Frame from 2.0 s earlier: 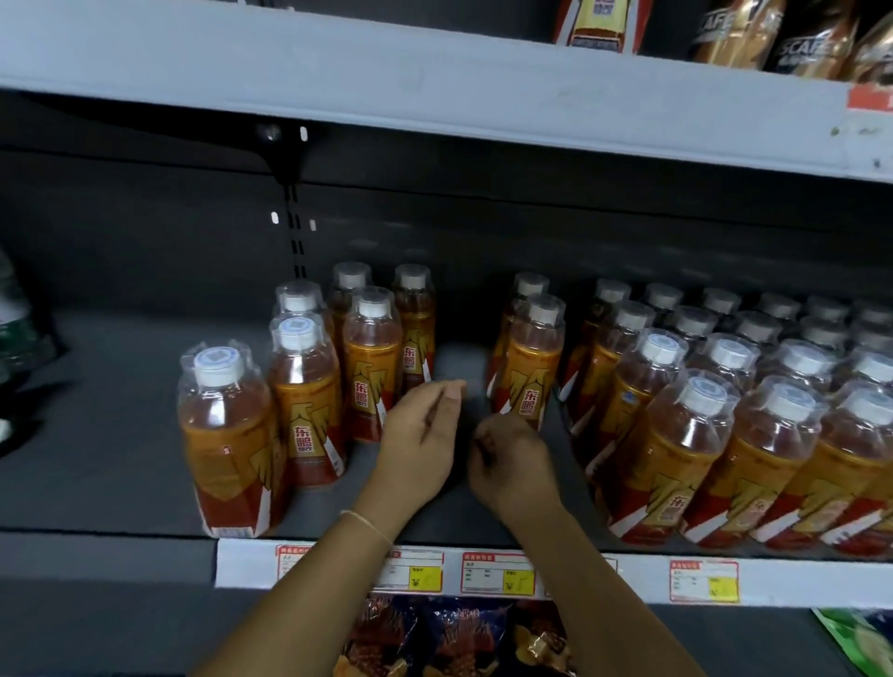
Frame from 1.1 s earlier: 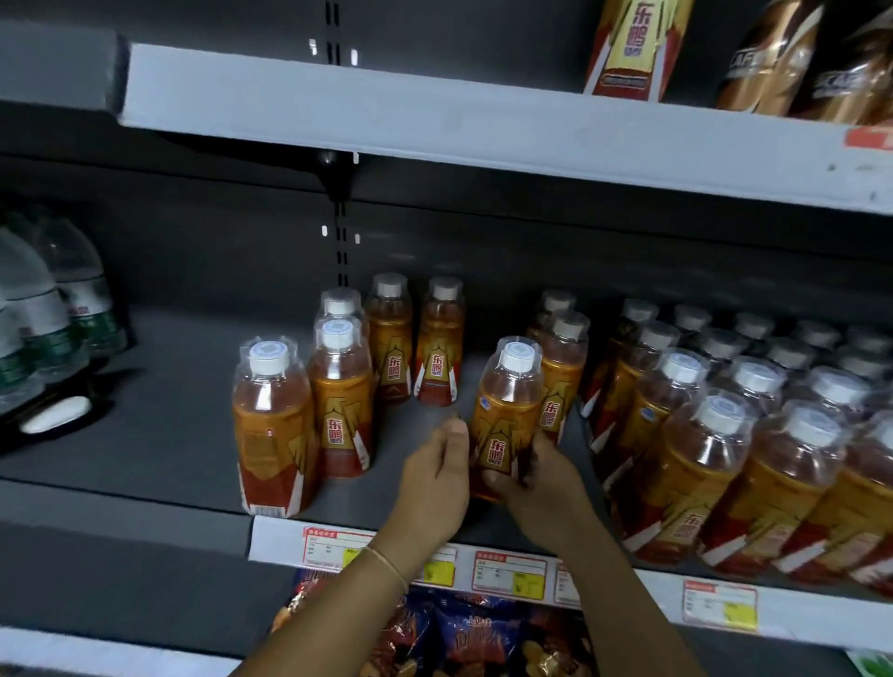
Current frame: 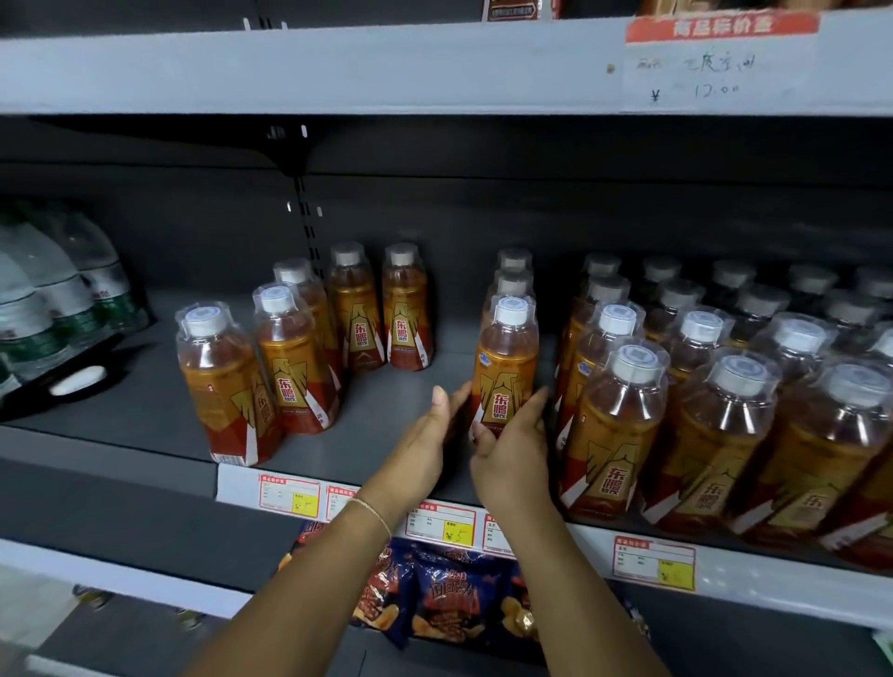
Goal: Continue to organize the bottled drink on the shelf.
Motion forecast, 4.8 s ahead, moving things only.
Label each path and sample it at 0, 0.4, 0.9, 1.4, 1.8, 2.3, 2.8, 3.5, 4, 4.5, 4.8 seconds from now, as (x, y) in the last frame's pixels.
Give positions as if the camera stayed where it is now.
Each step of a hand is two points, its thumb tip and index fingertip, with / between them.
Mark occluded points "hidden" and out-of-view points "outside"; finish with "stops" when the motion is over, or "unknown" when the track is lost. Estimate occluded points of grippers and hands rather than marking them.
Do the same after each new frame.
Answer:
amber energy drink bottle: (504, 368) (500, 371) (489, 355) (489, 355) (489, 355) (489, 355) (489, 355) (504, 330) (502, 330) (508, 330) (518, 328)
amber energy drink bottle: (294, 360) (294, 360) (294, 349) (369, 382) (452, 409) (502, 420) (506, 413) (505, 415) (506, 415) (507, 415) (521, 417)
left hand: (443, 386)/(476, 380) (411, 388)/(457, 408) (262, 394)/(286, 372) (307, 401)/(342, 383) (393, 414)/(431, 421) (439, 425)/(477, 420) (443, 408)/(483, 417) (473, 327)/(490, 339) (474, 318)/(522, 333) (486, 322)/(509, 341) (493, 319)/(543, 332)
right hand: (478, 425)/(548, 384) (474, 431)/(538, 385) (289, 404)/(324, 368) (352, 434)/(365, 394) (430, 466)/(455, 414) (466, 481)/(515, 423) (473, 471)/(537, 423) (495, 486)/(539, 443) (470, 479)/(519, 473) (471, 484)/(514, 491) (483, 488)/(526, 493)

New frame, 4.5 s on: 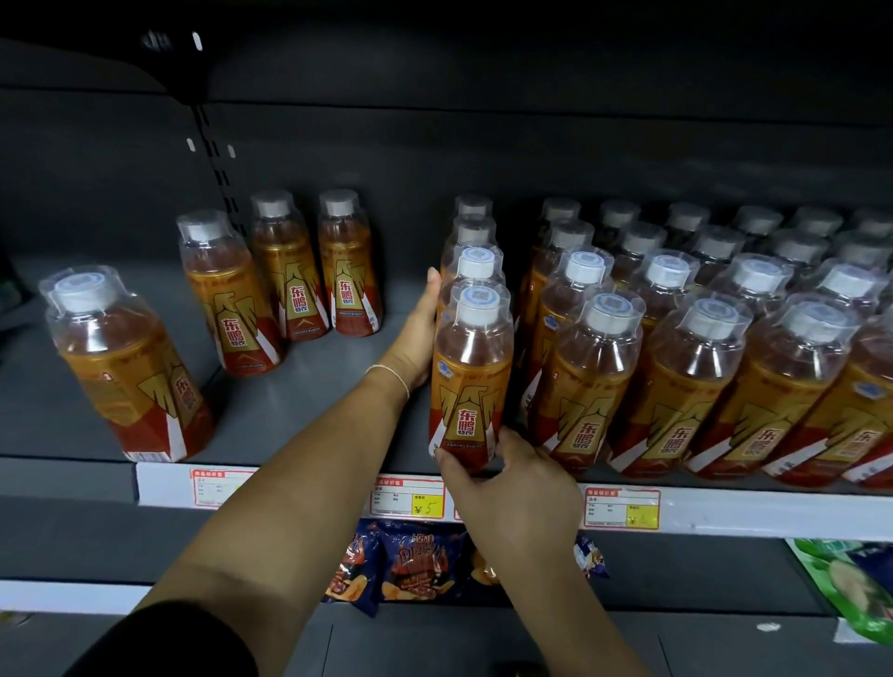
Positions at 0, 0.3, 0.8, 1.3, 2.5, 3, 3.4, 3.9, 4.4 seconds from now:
amber energy drink bottle: (465, 244) (477, 244) (486, 244) (474, 267) stops
amber energy drink bottle: (465, 285) (478, 282) (488, 284) (479, 304) stops
amber energy drink bottle: (470, 377) (485, 378) (496, 379) stops
amber energy drink bottle: (126, 367) (126, 367) (126, 367) (126, 367) (126, 367) (126, 367) (126, 367) (126, 367) (170, 363)
amber energy drink bottle: (469, 211) (480, 213) (487, 214) (479, 230) stops
left hand: (440, 278)/(464, 297) (448, 274)/(502, 285) (451, 273)/(507, 285) (437, 297)/(441, 295) (523, 434)/(480, 343) (525, 437)/(480, 346) (444, 390)/(437, 360) (43, 378)/(7, 339) (125, 352)/(181, 337)
right hand: (437, 453)/(483, 455) (450, 456)/(494, 455) (459, 452)/(500, 462) (473, 466)/(507, 449) (549, 459)/(569, 477) (552, 455)/(574, 477) (439, 493)/(440, 495) (219, 453)/(232, 415) (182, 439)/(198, 369)

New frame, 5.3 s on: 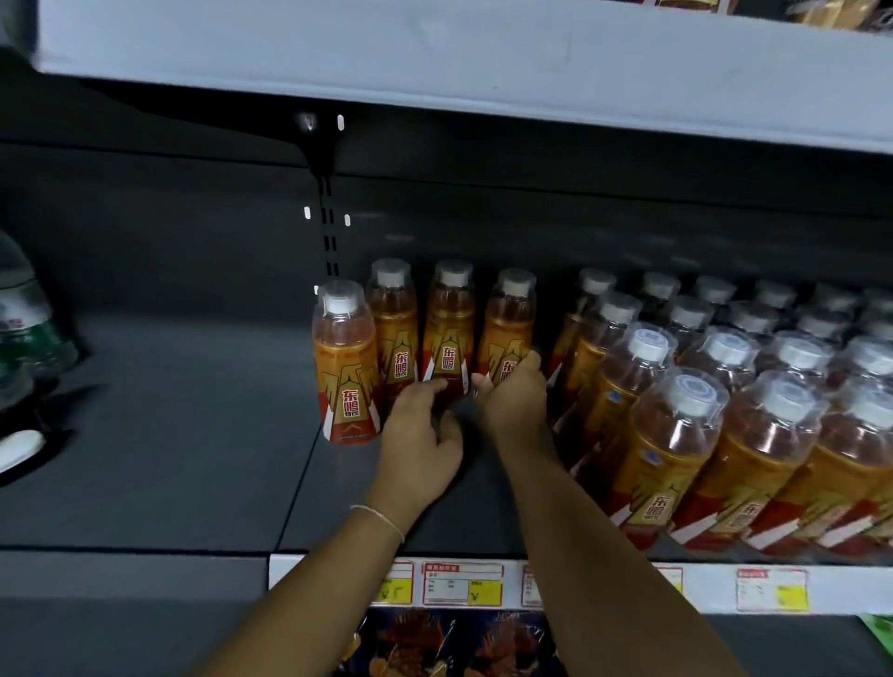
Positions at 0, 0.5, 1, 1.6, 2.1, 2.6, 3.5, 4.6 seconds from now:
amber energy drink bottle: (507, 329) (505, 327) (505, 296) stops
amber energy drink bottle: (449, 328) (449, 328) (445, 316) (485, 371) (512, 362) (512, 360) (508, 333) (508, 333)
amber energy drink bottle: (346, 363) (346, 363) (346, 363) (346, 363) (346, 363) (346, 363) (350, 365) (522, 401)
left hand: (445, 413)/(445, 383) (440, 409)/(437, 367) (407, 378)/(412, 353) (433, 381)/(462, 386) (450, 355)/(490, 378) (456, 367)/(483, 378) (307, 386)/(347, 379) (470, 422)/(507, 421)
right hand: (480, 378)/(525, 354) (482, 389)/(519, 370) (427, 344)/(452, 359) (460, 390)/(496, 392) (486, 400)/(520, 387) (488, 397)/(529, 380) (339, 421)/(358, 394) (493, 457)/(543, 418)

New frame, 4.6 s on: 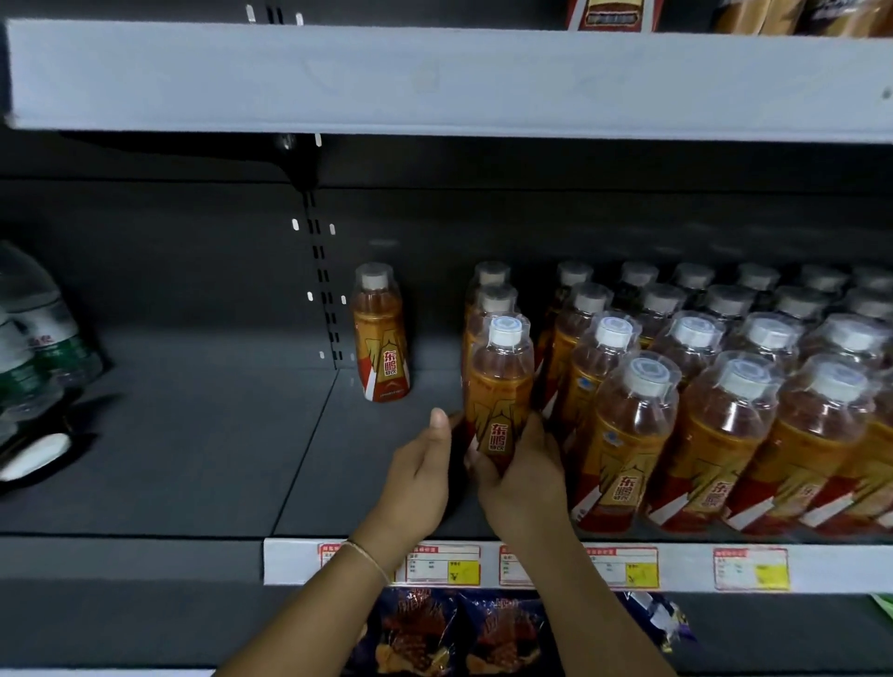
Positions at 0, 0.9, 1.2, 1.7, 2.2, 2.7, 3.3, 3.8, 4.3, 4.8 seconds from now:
amber energy drink bottle: (498, 391) (496, 391) (492, 372) (492, 372) (492, 372) (492, 372) (492, 372) (492, 372) (494, 353) (496, 353)
amber energy drink bottle: (380, 332) (380, 332) (380, 332) (381, 348) (404, 421) (490, 439) (512, 441) stops
left hand: (442, 411)/(482, 411) (391, 384)/(429, 398) (320, 361)/(350, 372) (325, 371)/(333, 357) (360, 405)/(385, 461) (438, 428)/(486, 431) (467, 444)/(478, 420) (451, 400)/(464, 391) (456, 338)/(499, 349) (461, 340)/(512, 354)
right hand: (474, 446)/(525, 408) (466, 463)/(491, 451) (372, 418)/(389, 380) (356, 402)/(394, 384) (374, 499)/(427, 461) (474, 514)/(493, 472) (491, 500)/(534, 447) (492, 503)/(540, 451) (497, 513)/(523, 479) (478, 508)/(530, 466)

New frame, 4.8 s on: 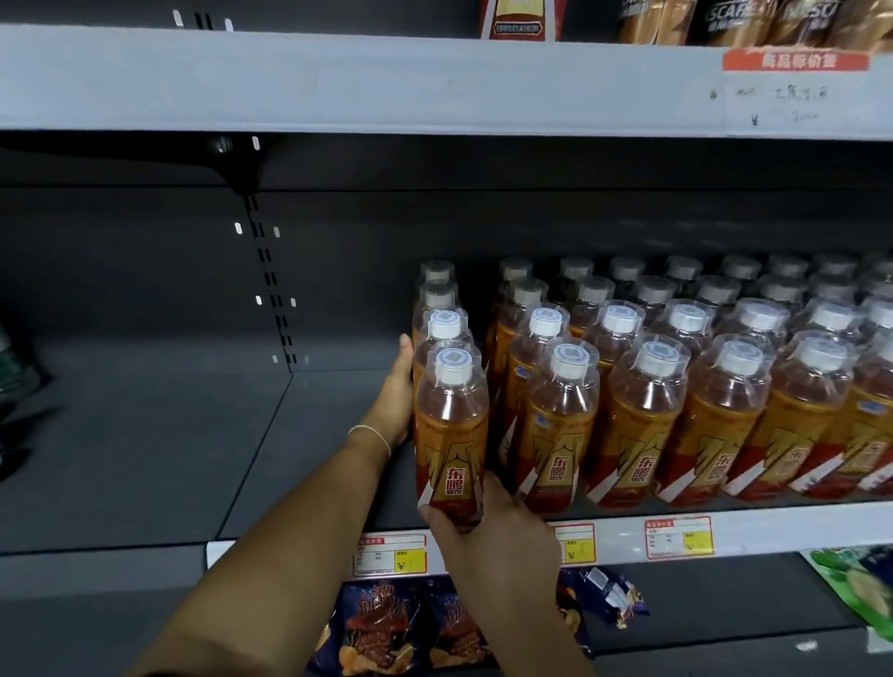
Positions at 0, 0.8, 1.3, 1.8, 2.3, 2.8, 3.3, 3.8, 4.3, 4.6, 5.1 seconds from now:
amber energy drink bottle: (434, 278) (445, 278) (452, 276) (459, 274) stops
amber energy drink bottle: (433, 307) (444, 305) (452, 303) (461, 300) stops
amber energy drink bottle: (435, 346) (447, 345) (457, 341) (467, 337) stops
amber energy drink bottle: (451, 434) (465, 432) (466, 433) (469, 432) (472, 427) (479, 426) (480, 426) stops
right hand: (421, 497)/(475, 455) (435, 502)/(483, 478) (435, 518)/(488, 493) (440, 510)/(487, 496) (525, 502)/(554, 505) (526, 501)/(555, 501) (543, 502)/(572, 506) (602, 486)/(627, 472) (601, 486)/(632, 477) (603, 490)/(633, 482) (696, 491)/(724, 483)

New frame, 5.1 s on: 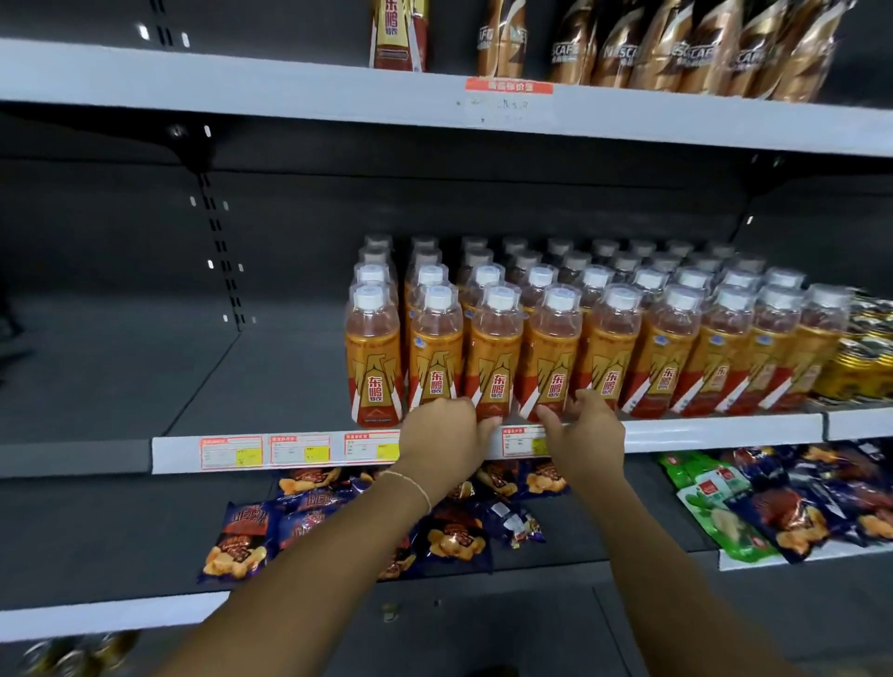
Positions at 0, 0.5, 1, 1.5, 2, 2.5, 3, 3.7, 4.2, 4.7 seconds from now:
left hand: (497, 412)/(462, 425) (510, 389)/(485, 415) (590, 409)/(566, 418) (588, 413)/(578, 407) (675, 393)/(645, 409) (660, 389)/(637, 408) (672, 388)/(644, 411) (701, 406)/(675, 414) (773, 413)/(753, 396) (763, 414)/(755, 398)
right hand: (540, 406)/(563, 401) (535, 397)/(561, 405) (602, 396)/(623, 405) (605, 394)/(616, 406) (698, 390)/(709, 394) (691, 389)/(706, 402) (686, 396)/(697, 405) (732, 393)/(737, 393) (765, 390)/(793, 369) (755, 388)/(788, 369)

